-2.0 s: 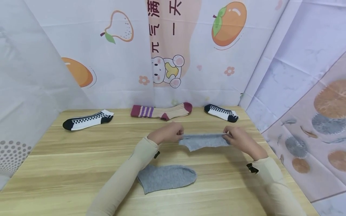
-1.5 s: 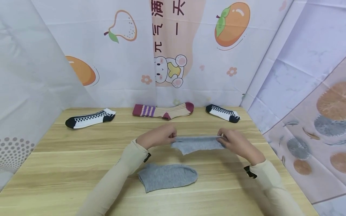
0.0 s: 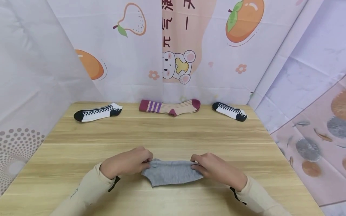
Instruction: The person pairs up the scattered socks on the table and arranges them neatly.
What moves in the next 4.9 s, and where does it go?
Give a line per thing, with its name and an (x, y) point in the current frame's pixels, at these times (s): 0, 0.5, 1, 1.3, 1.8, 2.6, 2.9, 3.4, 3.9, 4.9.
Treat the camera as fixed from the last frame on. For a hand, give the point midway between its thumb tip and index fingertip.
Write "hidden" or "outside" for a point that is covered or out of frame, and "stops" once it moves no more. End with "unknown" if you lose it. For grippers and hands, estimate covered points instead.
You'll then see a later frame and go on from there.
gray ankle sock: (172, 172) (173, 172) (175, 171) (175, 169) (174, 169) (171, 156) (171, 148) (170, 136) (172, 127) (172, 122)
gray ankle sock: hidden hidden hidden (174, 182) (174, 182) (171, 167) (171, 158) (171, 144) (172, 134) (172, 129)
left hand: (146, 167) (150, 166) (161, 170) (166, 186) (164, 189) (164, 171) (164, 162) (164, 148) (165, 137) (168, 132)
right hand: (191, 169) (193, 169) (187, 171) (180, 186) (179, 185) (177, 168) (178, 158) (178, 144) (178, 134) (176, 129)

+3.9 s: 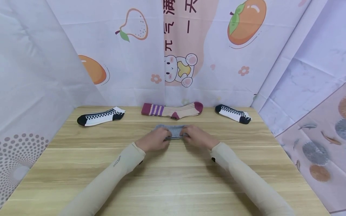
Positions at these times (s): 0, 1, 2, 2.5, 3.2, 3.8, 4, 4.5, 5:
gray ankle sock: (175, 131) (173, 126) (167, 126) stops
black and white checkered sock: (101, 117) (101, 117) (101, 117) (101, 117) (100, 117) (98, 118) (100, 123) (101, 126) (104, 122)
left hand: (168, 141) (170, 135) (134, 133) (110, 128) (84, 123) (80, 126) (78, 124) (76, 132) (79, 126)
right hand: (181, 137) (179, 132) (147, 128) (135, 121) (116, 112) (116, 119) (116, 118) (119, 119) (122, 111)

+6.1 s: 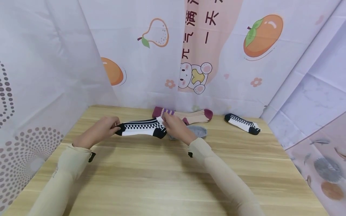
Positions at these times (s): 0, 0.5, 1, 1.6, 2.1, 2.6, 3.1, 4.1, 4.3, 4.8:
black and white checkered sock: (141, 128) (151, 133) (163, 144) (175, 157) (184, 173) (185, 184) (186, 187) (195, 185) stops
left hand: (116, 129) (126, 135) (136, 145) (148, 158) (155, 173) (156, 183) (156, 186) (185, 152) (197, 142) (222, 125)
right hand: (162, 123) (172, 127) (185, 139) (198, 154) (206, 169) (207, 179) (206, 183) (233, 152) (239, 148) (252, 131)

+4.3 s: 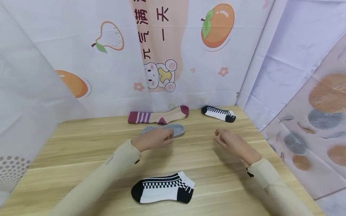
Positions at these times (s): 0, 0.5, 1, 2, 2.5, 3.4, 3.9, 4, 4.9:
black and white checkered sock: (218, 113) (218, 113) (218, 113) (220, 114) (219, 119) (214, 116) (208, 114) (207, 114) (197, 120)
left hand: (171, 142) (196, 119) (205, 111) (205, 109) (204, 115) (194, 111) (188, 111) (187, 112) (174, 119)
right hand: (214, 139) (225, 120) (235, 111) (232, 119) (235, 123) (230, 118) (226, 116) (225, 116) (217, 120)

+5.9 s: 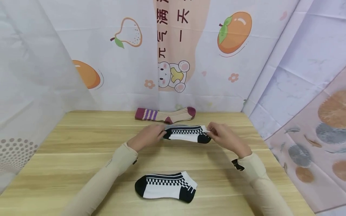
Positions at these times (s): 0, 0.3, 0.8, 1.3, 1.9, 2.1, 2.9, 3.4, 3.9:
black and white checkered sock: (187, 134) (179, 141) (171, 155) (166, 175) (166, 184) (166, 185) (169, 182) (169, 175) (170, 165)
left hand: (163, 134) (154, 144) (144, 158) (139, 178) (142, 183) (152, 182) (159, 197) (160, 191) (161, 179)
right hand: (207, 134) (201, 141) (194, 154) (191, 172) (189, 179) (186, 179) (178, 190) (178, 182) (178, 170)

